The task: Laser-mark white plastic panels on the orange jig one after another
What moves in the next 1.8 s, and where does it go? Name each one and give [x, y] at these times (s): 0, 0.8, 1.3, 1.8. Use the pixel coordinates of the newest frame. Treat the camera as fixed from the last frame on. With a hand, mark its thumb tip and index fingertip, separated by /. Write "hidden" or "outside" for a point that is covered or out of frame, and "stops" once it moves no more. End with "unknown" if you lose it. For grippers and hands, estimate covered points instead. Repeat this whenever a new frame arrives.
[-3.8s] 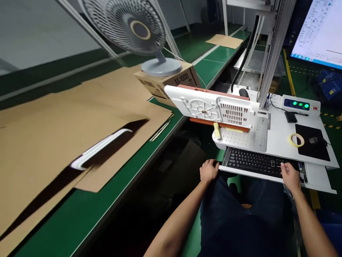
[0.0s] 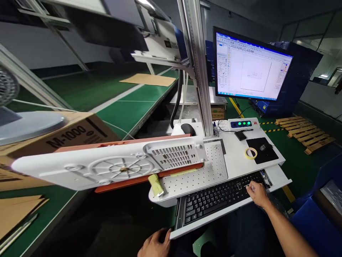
white plastic panel: [128, 164] [128, 164] [128, 164] [134, 155]
clear plastic bag: hidden [255, 217] [229, 189] [226, 183]
left hand: [169, 230]/[166, 230] [167, 227]/[168, 224] [83, 199]/[69, 202] [73, 169]/[55, 168]
right hand: [247, 187]/[251, 191] [233, 188]/[244, 193] [200, 153]/[211, 148] [190, 150]/[202, 145]

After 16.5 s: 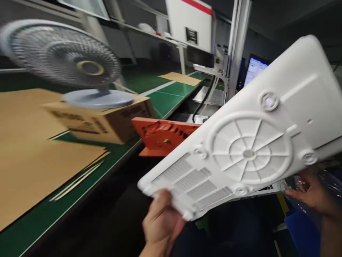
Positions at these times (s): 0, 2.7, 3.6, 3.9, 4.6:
white plastic panel: [243, 146] [174, 169] [148, 135] [150, 132] [154, 130]
clear plastic bag: [321, 193] [255, 156] [242, 168] [242, 167] [242, 164]
left hand: [168, 183]/[173, 170] [93, 208]/[86, 207] [125, 141]/[109, 135] [127, 136]/[114, 130] [131, 133]/[117, 127]
right hand: [286, 189]/[285, 171] [254, 176]/[246, 166] [213, 147]/[217, 148] [212, 148]/[216, 150] [216, 143]/[220, 145]

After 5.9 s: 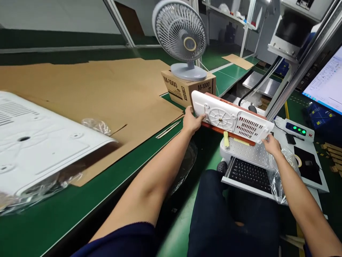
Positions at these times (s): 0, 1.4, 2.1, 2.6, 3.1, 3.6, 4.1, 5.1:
white plastic panel: [232, 119] [238, 125] stops
clear plastic bag: [282, 175] [305, 234] [285, 220] [259, 188] [301, 207] [275, 233] [265, 241] outside
right hand: [263, 141]/[265, 138] [277, 193]/[276, 195] [238, 224]/[239, 221] [287, 200]/[284, 177] [303, 195]/[302, 185] [270, 220]/[270, 201] [253, 227]/[250, 196] [260, 256]/[255, 217]

